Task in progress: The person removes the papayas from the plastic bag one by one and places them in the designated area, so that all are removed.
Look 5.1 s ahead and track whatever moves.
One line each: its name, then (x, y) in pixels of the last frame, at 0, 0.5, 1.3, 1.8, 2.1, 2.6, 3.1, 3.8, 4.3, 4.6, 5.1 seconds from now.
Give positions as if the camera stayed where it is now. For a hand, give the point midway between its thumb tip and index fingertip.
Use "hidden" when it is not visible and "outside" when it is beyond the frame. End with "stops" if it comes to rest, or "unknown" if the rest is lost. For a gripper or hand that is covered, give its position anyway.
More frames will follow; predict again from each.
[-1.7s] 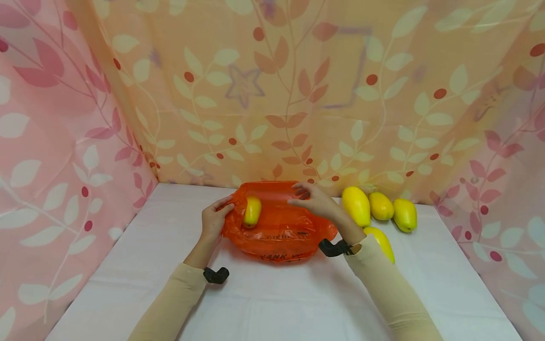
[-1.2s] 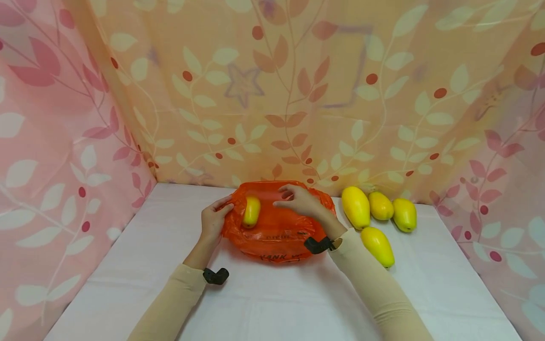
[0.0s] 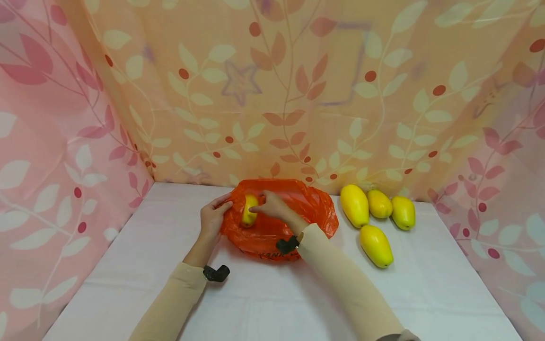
yellow papaya: (249, 210) (248, 210) (247, 209) (249, 210) (251, 208) (263, 206) (282, 198) (307, 194) (321, 195) (329, 196) (344, 199)
right hand: (251, 203) (247, 203) (247, 203) (247, 204) (249, 203) (262, 201) (282, 193) (308, 187) (322, 189) (330, 190) (346, 193)

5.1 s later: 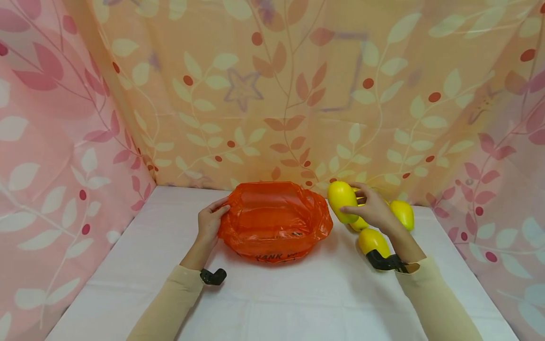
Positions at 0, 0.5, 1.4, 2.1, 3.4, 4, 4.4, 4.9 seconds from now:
yellow papaya: (343, 202) (359, 204) (389, 217) (402, 229) (400, 244) stops
right hand: (345, 196) (361, 198) (391, 211) (406, 224) (401, 239) stops

